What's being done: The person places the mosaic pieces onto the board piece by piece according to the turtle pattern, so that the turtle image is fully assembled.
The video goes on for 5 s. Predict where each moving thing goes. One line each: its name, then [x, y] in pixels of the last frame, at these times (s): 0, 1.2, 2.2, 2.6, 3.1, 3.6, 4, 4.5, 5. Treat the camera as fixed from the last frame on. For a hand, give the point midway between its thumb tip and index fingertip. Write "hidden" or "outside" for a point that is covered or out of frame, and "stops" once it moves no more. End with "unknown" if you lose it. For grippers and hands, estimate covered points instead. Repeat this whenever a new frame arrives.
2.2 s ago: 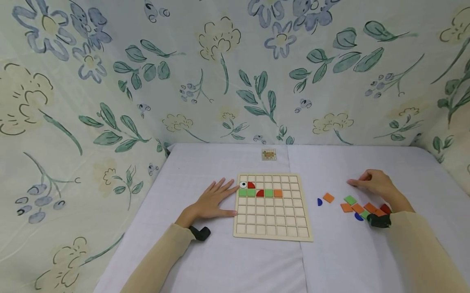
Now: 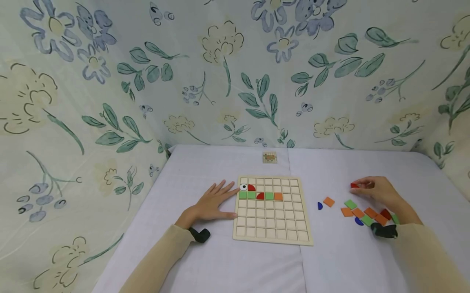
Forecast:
red quarter-circle tile: [354, 186] [318, 185] [295, 193] [291, 194] [288, 194] stops
right hand: [357, 187] [321, 188] [297, 196] [293, 197] [290, 198] [289, 198] [289, 198] [290, 198] [299, 193]

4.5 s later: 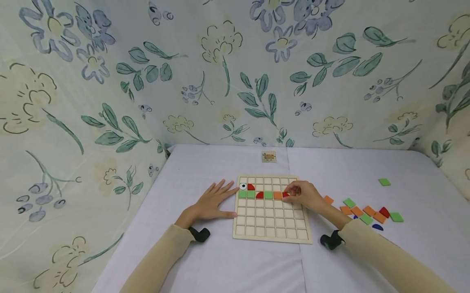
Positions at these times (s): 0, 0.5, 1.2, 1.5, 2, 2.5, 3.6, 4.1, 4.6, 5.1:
right hand: [289, 197] [298, 192] [328, 191] [343, 194] [357, 198] [359, 200] stops

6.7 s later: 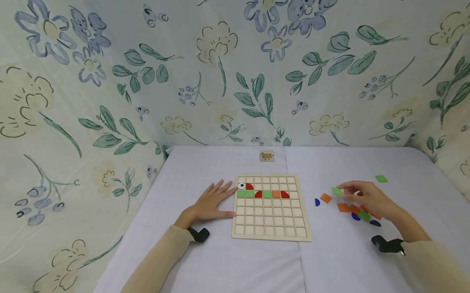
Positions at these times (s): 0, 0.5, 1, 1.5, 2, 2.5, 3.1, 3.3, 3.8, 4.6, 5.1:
green square tile: [338, 191] [318, 192] [289, 196] [266, 200] [254, 199] [250, 200] stops
right hand: [344, 194] [324, 194] [296, 198] [273, 202] [259, 200] [255, 202] [254, 204] [254, 203] [254, 203] [264, 197] [293, 192]

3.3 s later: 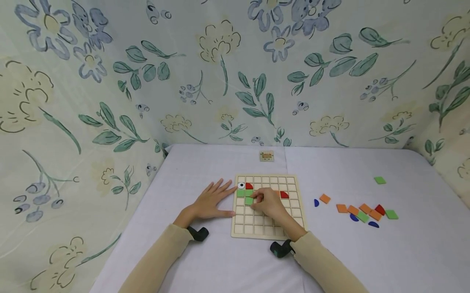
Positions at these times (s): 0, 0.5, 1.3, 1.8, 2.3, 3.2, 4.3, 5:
right hand: [254, 203] [254, 203] [264, 197] [293, 192] [319, 193] [329, 199] stops

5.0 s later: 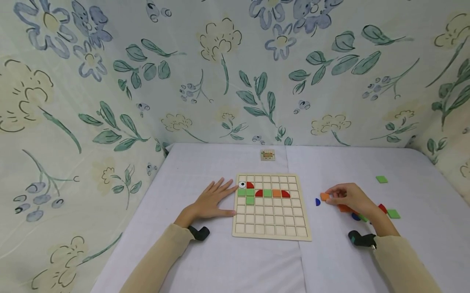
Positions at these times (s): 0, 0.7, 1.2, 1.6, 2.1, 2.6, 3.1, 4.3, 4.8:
orange square tile: [325, 197] [310, 193] [285, 195] [270, 198] [261, 200] stops
right hand: [330, 199] [315, 195] [291, 198] [275, 200] [266, 202] [264, 202] [263, 203] [265, 202] [286, 195]

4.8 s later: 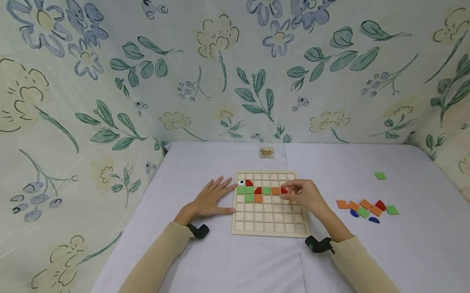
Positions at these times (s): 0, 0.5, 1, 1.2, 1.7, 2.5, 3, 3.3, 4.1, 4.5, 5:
orange square tile: [342, 204] [342, 204] [342, 204] [342, 204] [342, 204] [343, 205] [337, 200] [322, 197] [288, 197] [274, 197] [267, 198]
right hand: [285, 192] [320, 193] [345, 200] [348, 203] [350, 207] [350, 209] [344, 204] [329, 202] [293, 199] [278, 199] [273, 199]

